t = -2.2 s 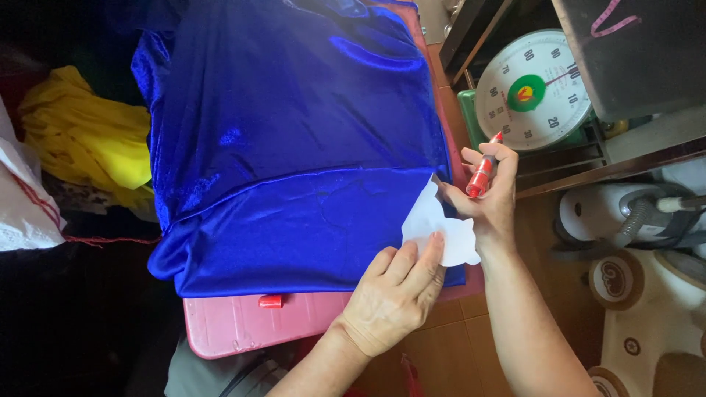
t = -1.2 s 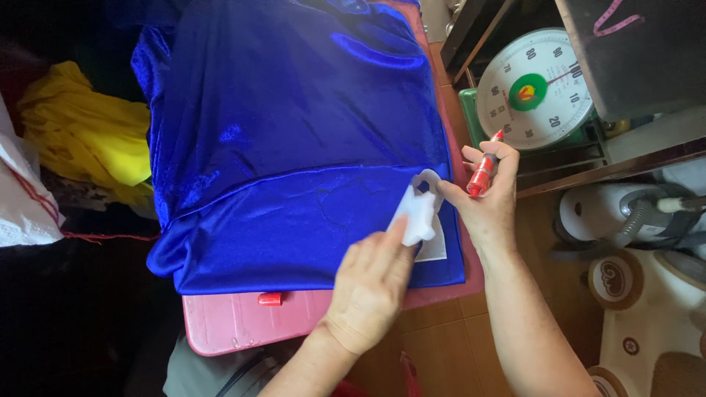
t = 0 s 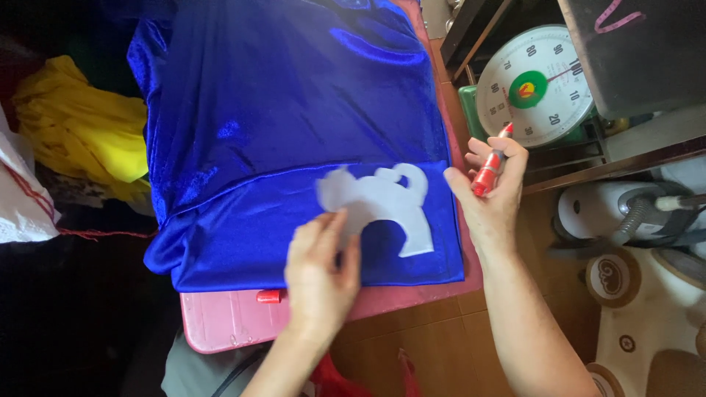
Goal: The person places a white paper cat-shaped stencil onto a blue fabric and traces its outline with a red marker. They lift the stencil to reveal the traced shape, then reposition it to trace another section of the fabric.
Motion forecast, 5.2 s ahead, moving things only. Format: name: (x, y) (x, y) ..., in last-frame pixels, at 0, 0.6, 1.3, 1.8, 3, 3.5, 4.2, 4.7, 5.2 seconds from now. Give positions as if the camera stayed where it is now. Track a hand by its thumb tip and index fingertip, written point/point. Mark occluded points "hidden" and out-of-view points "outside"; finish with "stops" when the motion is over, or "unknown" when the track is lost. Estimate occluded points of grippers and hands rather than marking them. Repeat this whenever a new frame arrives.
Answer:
white paper cat stencil: (377, 201) (291, 202) (293, 198) (293, 192) (393, 223) (393, 228) (393, 225) (393, 223) (389, 213)
red marker: (492, 162) (485, 161) (490, 182) (490, 180) (500, 179) (480, 185) (477, 185) (493, 183) (496, 181)
left hand: (352, 239)/(345, 212) (414, 303)/(409, 267) (303, 232)/(300, 218) (298, 218)/(305, 209) (393, 255)/(397, 240) (394, 259)/(398, 245) (394, 258)/(397, 244) (393, 253)/(399, 241) (391, 242)/(395, 230)
right hand: (450, 173)/(489, 143) (453, 166)/(469, 152) (452, 179)/(478, 174) (455, 175)/(481, 172) (466, 175)/(493, 169) (446, 188)/(473, 173) (444, 188)/(469, 176) (458, 180)/(490, 169) (462, 177)/(494, 169)

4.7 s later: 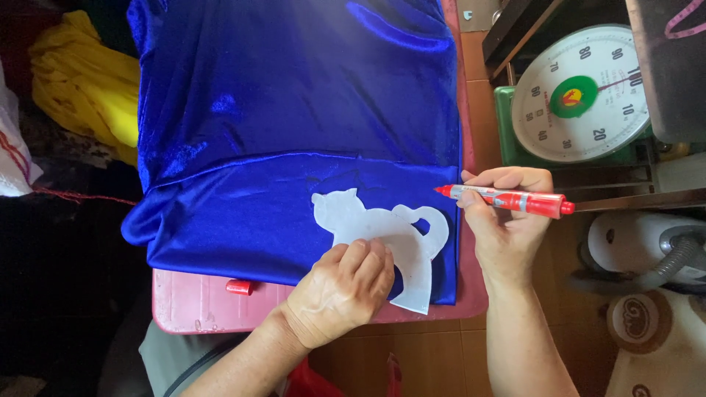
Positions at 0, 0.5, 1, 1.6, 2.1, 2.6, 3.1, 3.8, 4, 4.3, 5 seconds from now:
white paper cat stencil: (382, 228) (380, 216) (383, 200) stops
red marker: (504, 200) (508, 198) (512, 197) (518, 196) (481, 183) (480, 181) (505, 185) (516, 192) (516, 194) (515, 200) (504, 204)
left hand: (377, 263)/(386, 249) (378, 250)/(385, 237) (391, 234)/(386, 228) (392, 232)/(388, 226) (394, 230)/(390, 226) (394, 231)/(392, 224) (399, 231)/(395, 220) (395, 232)/(395, 222) (400, 241)/(408, 218) (398, 237)/(414, 216) (408, 233)/(424, 209)
right hand: (463, 191)/(503, 183) (469, 188)/(508, 184) (474, 181)/(510, 184) (482, 177)/(514, 181) (458, 178)/(466, 162) (457, 179)/(467, 162) (483, 177)/(492, 159) (491, 177)/(498, 172) (481, 180)/(507, 179) (477, 191)/(504, 189) (466, 202)/(492, 197)

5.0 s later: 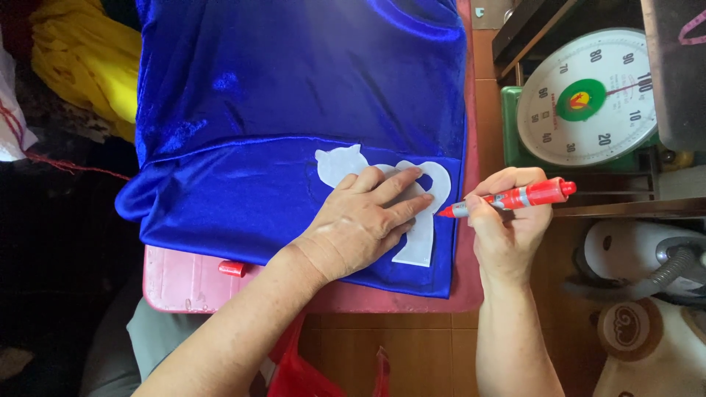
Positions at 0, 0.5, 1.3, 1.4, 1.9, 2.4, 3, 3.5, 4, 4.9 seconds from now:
red marker: (506, 200) (501, 199) (505, 199) (508, 197) (522, 196) (518, 190) (457, 139) (452, 147) (457, 145) (468, 146)
left hand: (408, 224)/(425, 200) (406, 225)/(427, 203) (406, 225)/(430, 200) (405, 226)/(431, 201) (410, 231)/(437, 194) (414, 231)/(442, 193) (404, 239)/(436, 195) (409, 233)/(435, 196) (413, 232)/(436, 196) (410, 236)/(437, 196)
right hand: (468, 195)/(495, 192) (464, 194)/(486, 192) (469, 191)/(490, 189) (472, 190)/(494, 189) (493, 186)/(511, 185) (489, 179)/(512, 178) (420, 143)/(442, 131) (419, 150)/(437, 139) (428, 147)/(448, 135) (438, 145)/(455, 136)

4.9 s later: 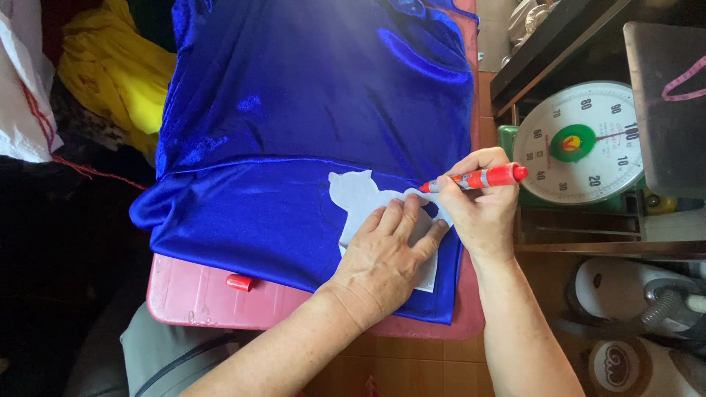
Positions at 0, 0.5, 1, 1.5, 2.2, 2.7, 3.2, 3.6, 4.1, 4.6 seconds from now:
red marker: (473, 180) (480, 181) (487, 180) (497, 180) (511, 186) (509, 189) (511, 192) (518, 196) stops
right hand: (445, 176)/(462, 169) (452, 178)/(466, 173) (456, 176)/(472, 172) (466, 176)/(481, 173) (481, 179)/(500, 178) (477, 181)/(500, 179) (478, 183)/(499, 183) (485, 188)/(508, 188) stops

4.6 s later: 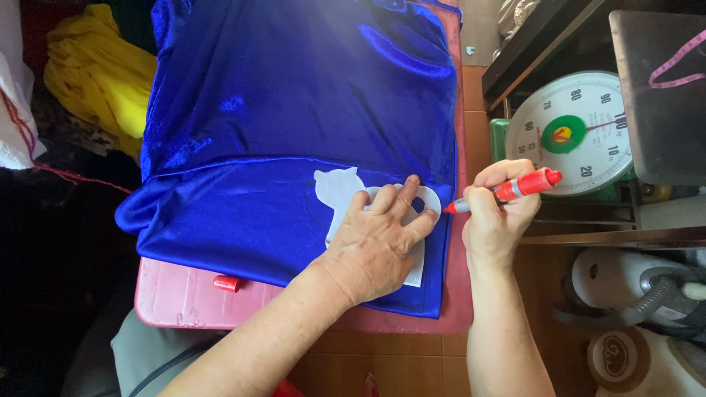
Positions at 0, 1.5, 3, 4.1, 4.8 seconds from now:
red marker: (502, 192) (466, 196) (473, 195) (479, 196) (491, 196)
left hand: (404, 256)/(429, 218) (397, 254)/(408, 223) stops
right hand: (470, 186)/(491, 186) (430, 189)/(452, 189) (437, 185)/(458, 187) (442, 186)/(465, 190) (453, 185)/(479, 188)

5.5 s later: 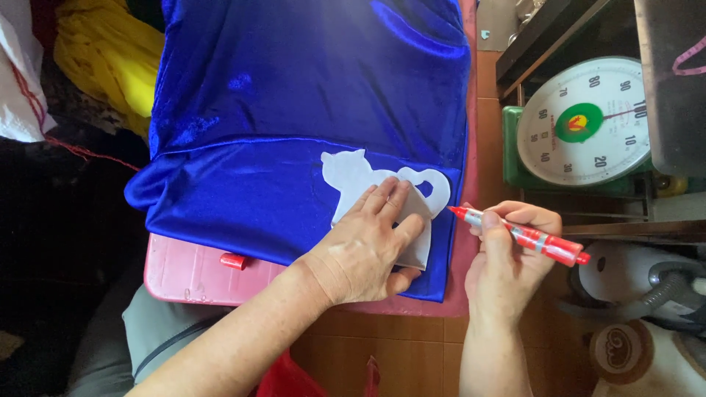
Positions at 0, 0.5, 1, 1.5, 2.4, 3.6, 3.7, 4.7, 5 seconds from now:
white paper cat stencil: (386, 192) (385, 192) (385, 192) (366, 163) (357, 159) (356, 158) (356, 158) (354, 158) (349, 154)
red marker: (518, 234) (521, 239) (506, 236) (529, 238) (515, 188) (463, 153) (463, 154) (473, 155) (469, 151)
left hand: (412, 276)/(411, 225) (420, 278)/(413, 218) (399, 222)/(412, 205) (352, 157)/(361, 145) (340, 151)/(350, 140) (338, 151)/(347, 138) (337, 152)/(347, 138) (337, 152)/(345, 137) (330, 150)/(340, 133)
right hand: (493, 218)/(517, 222) (495, 220)/(518, 225) (480, 217)/(505, 214) (512, 217)/(533, 219) (487, 184)/(523, 177) (440, 162)/(472, 140) (442, 162)/(472, 140) (451, 163)/(477, 142) (448, 155)/(476, 139)

